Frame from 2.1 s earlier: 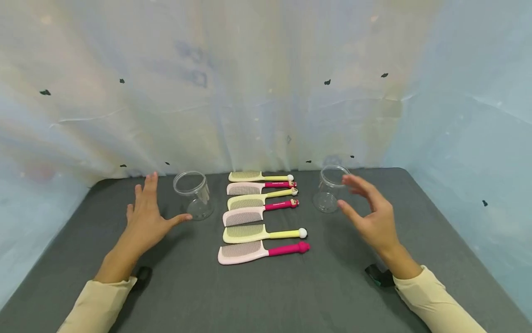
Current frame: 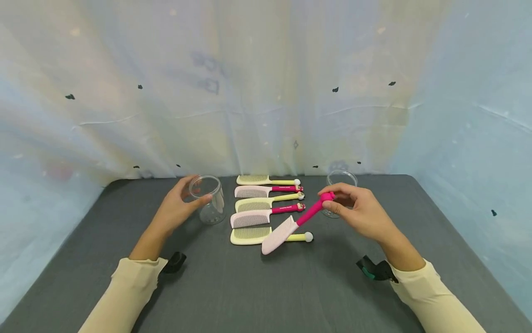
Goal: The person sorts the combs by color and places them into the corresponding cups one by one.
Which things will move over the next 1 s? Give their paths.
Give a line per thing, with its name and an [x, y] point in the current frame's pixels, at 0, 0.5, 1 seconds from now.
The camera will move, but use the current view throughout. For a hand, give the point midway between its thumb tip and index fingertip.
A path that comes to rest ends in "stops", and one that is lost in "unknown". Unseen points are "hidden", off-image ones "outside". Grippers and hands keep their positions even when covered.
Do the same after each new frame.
pink comb with magenta handle: [297, 224] [304, 207] [298, 206]
right hand: [318, 203] [320, 191] [310, 190]

